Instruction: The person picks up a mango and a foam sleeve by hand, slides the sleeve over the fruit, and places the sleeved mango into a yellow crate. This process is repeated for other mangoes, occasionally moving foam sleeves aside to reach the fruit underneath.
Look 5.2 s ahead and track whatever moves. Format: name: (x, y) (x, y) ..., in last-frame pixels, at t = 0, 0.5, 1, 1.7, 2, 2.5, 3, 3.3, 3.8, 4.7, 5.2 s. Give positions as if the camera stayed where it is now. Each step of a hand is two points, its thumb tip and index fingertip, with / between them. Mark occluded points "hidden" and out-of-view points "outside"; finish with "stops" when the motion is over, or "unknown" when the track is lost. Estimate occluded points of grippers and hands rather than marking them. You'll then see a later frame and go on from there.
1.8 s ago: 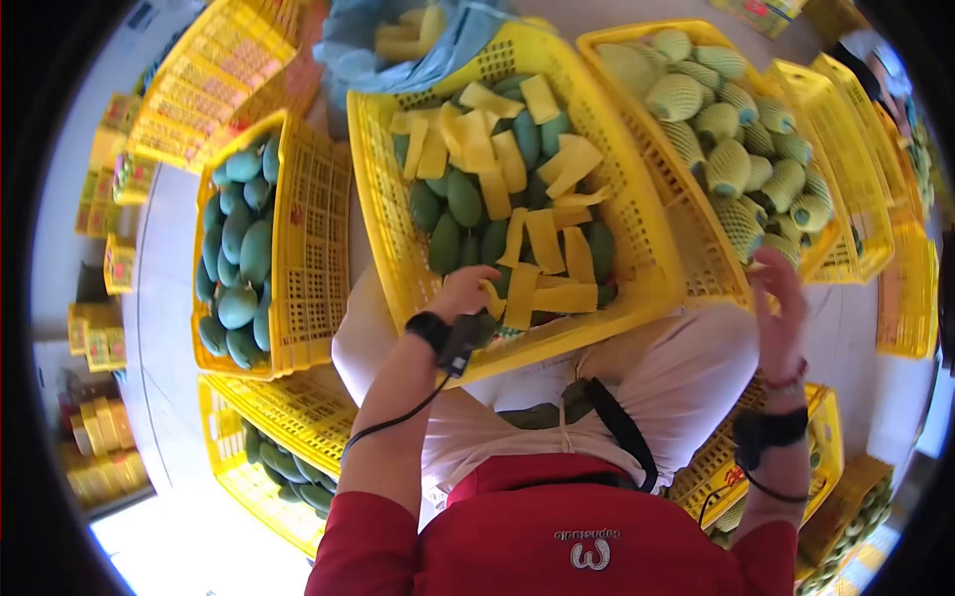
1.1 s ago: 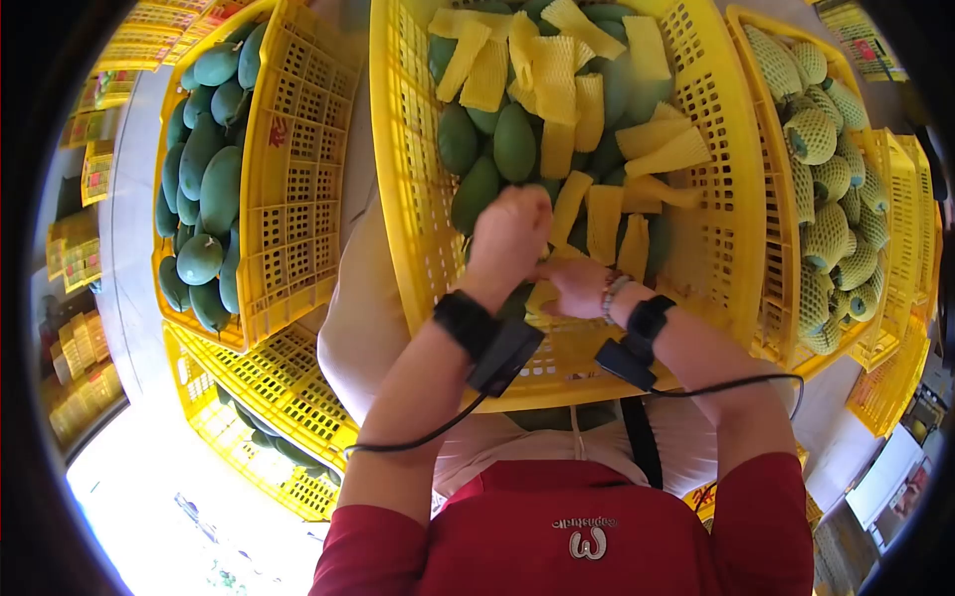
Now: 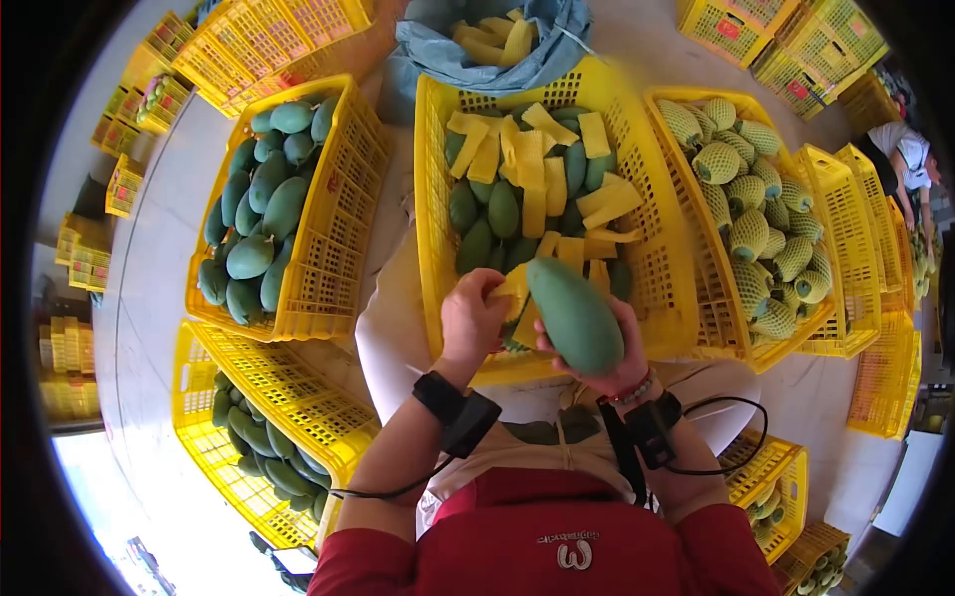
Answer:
green mango: (575, 316) (577, 371) (579, 315) (606, 298) (717, 261) (803, 223) hidden hidden hidden hidden hidden
yellow foam net sleeve: (512, 291) (534, 288) (571, 269) (603, 301) (716, 263) (803, 223) hidden hidden hidden hidden hidden
green mango: (504, 209) (504, 209) (504, 209) (504, 209) (504, 209) (504, 209) (504, 209) (501, 200) (595, 233) (584, 355) (559, 297)
yellow foam net sleeve: (539, 313) (539, 313) (539, 313) (539, 313) (539, 313) (539, 313) (540, 294) (540, 281) (541, 255) (502, 281) (544, 255)
left hand: (507, 292)/(506, 278) (532, 333)/(545, 315) (587, 364)/(551, 293) (589, 348)/(561, 300) (622, 336)/(628, 273) (510, 258)/(498, 235) (547, 267)/(541, 261) (547, 292)/(548, 286) (509, 234)/(538, 242) (537, 334)/(544, 322) (576, 346)/(520, 268)
right hand: (607, 294)/(550, 293) (579, 376)/(576, 314) (615, 327)/(617, 288) (617, 362)/(624, 355) (734, 271)/(727, 246) (795, 225)/(814, 223) (597, 206)/(593, 192) (490, 213)/(514, 199) (622, 218)/(576, 215) (598, 357)/(578, 314) (596, 312)/(586, 274)

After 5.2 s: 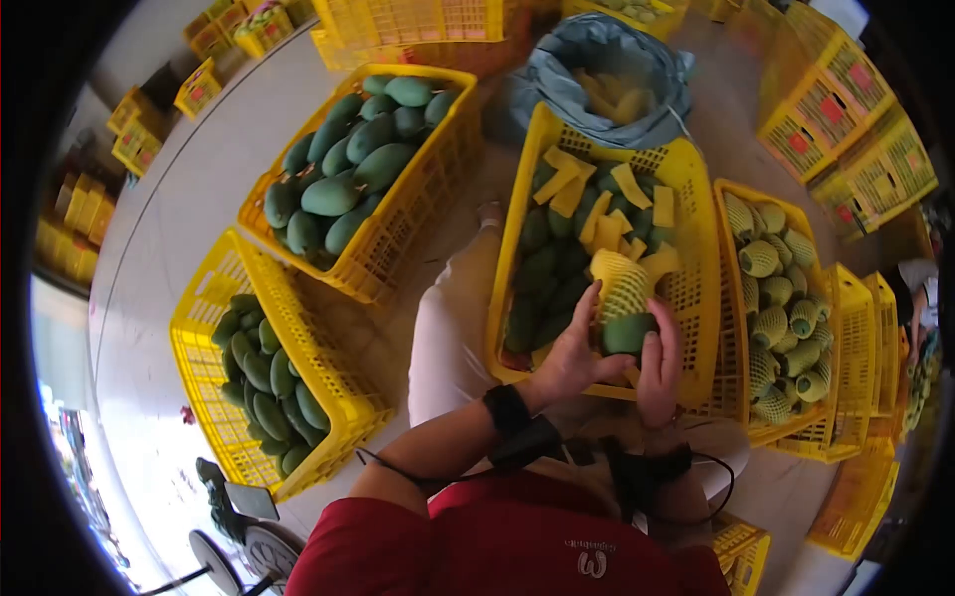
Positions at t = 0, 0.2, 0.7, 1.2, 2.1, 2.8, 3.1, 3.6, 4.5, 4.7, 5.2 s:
green mango: (625, 317) (631, 338) (736, 321) (804, 338) hidden hidden hidden hidden hidden hidden hidden
yellow foam net sleeve: (619, 283) (646, 302) (754, 326) (805, 336) hidden hidden hidden hidden hidden hidden hidden
green mango: hidden hidden hidden (591, 283) (566, 251) (651, 344) (667, 340) (626, 381) (644, 337) (659, 308) (787, 264)
yellow foam net sleeve: hidden hidden hidden (618, 355) (545, 330) (628, 339) (630, 334) (624, 310) (715, 308) (718, 303) (792, 254)
left hand: (629, 360)/(600, 286) (627, 375)/(614, 307) (715, 350)/(711, 296) (576, 288)/(570, 274) (605, 326)/(604, 312) (608, 337)/(621, 327) (609, 336)/(617, 327) (606, 348)/(624, 334) (650, 374)/(644, 314) (665, 349)/(640, 296) (697, 318)/(704, 285)
right hand: (653, 336)/(654, 304) (663, 324)/(664, 302) (740, 343)/(764, 321) (790, 344)/(810, 322) (576, 246)/(575, 241) (683, 349)/(652, 328) (695, 349)/(658, 326) (634, 386)/(640, 339) (693, 328)/(696, 319) (679, 339)/(682, 336) (779, 281)/(782, 269)

